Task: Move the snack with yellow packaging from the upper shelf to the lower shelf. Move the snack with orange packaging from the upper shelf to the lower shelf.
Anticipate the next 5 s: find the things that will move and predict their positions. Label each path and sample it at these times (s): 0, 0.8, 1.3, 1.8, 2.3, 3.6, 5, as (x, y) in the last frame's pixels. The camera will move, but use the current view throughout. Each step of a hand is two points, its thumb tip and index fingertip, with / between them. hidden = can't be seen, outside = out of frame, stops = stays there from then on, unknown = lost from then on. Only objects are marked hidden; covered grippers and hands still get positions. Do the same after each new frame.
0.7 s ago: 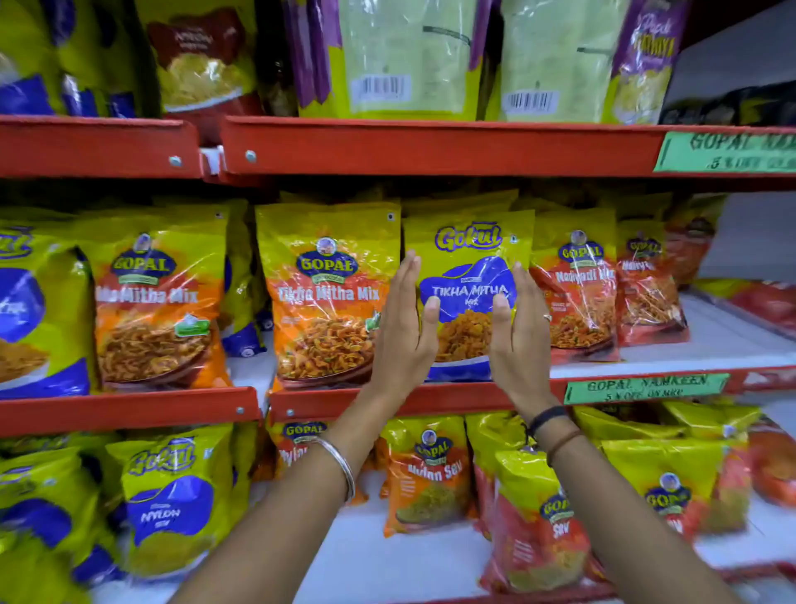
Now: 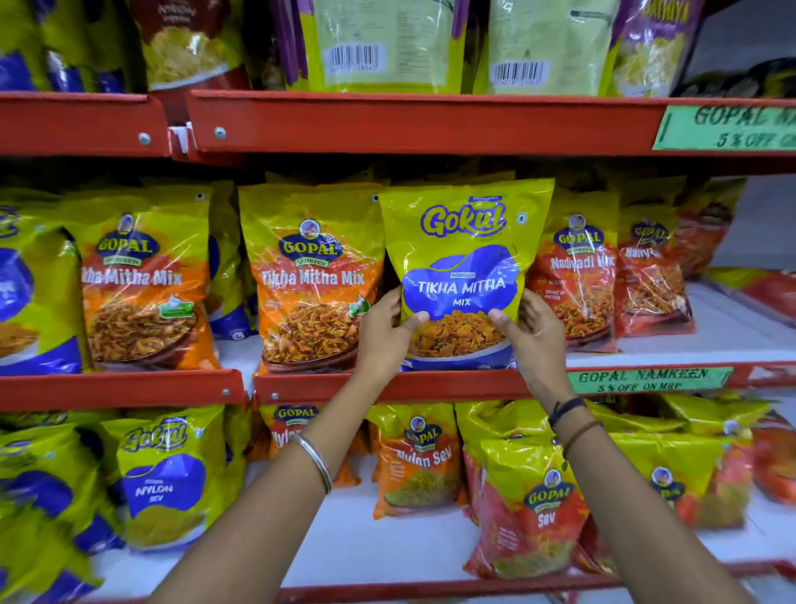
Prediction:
yellow and blue Gokul Tikha Mitha snack packet: (463, 276) (347, 459) (322, 477) (321, 486) stops
orange Gopal Tikha Mitha snack packet: (144, 281) (144, 281) (144, 281) (144, 281) (148, 279) (307, 407) (461, 278)
left hand: (425, 311)/(417, 284) (308, 511)/(306, 477) (289, 515)/(288, 487) (236, 460)/(237, 437) (117, 314)/(96, 291) (265, 475)/(250, 439) (409, 346)/(394, 308)
right hand: (490, 313)/(499, 290) (378, 503)/(394, 465) (348, 510)/(360, 488) (315, 457)/(321, 444) (155, 314)/(205, 290) (345, 452)/(376, 418) (495, 318)/(516, 305)

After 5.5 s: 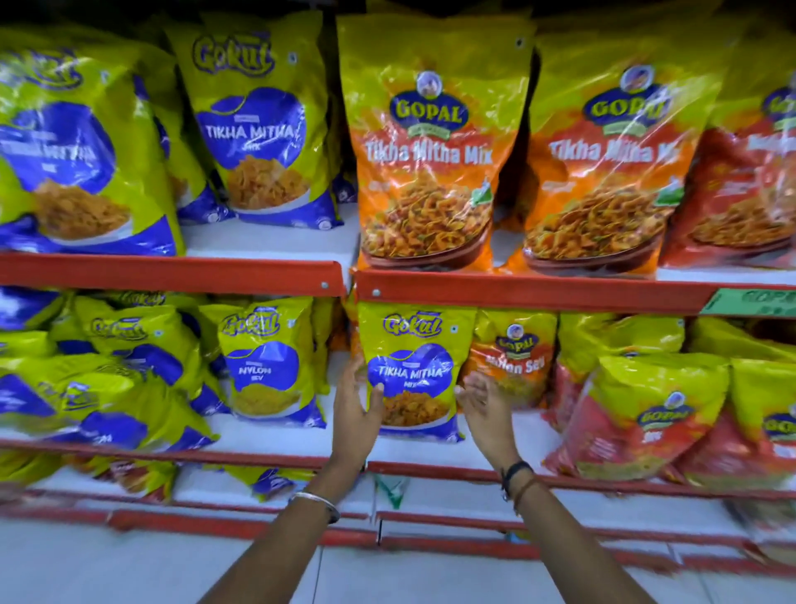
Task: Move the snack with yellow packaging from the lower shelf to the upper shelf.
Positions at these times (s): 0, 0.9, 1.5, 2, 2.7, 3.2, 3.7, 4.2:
yellow and blue Gokul Tikha Mitha snack packet: (414, 371) (371, 378) (301, 315) (240, 140) (259, 163) (238, 154) (248, 158) (248, 158)
left hand: (382, 385)/(365, 359) (348, 429)/(343, 409) (255, 335)/(260, 338) (189, 196)/(167, 165) (189, 102)/(163, 119) (182, 141)/(156, 94) (287, 200)/(261, 134) (421, 199)/(407, 140)
right hand: (455, 394)/(462, 379) (404, 424)/(410, 394) (327, 344)/(346, 332) (275, 207)/(292, 171) (302, 88)/(308, 115) (266, 153)/(288, 103) (337, 197)/(358, 141) (443, 200)/(461, 145)

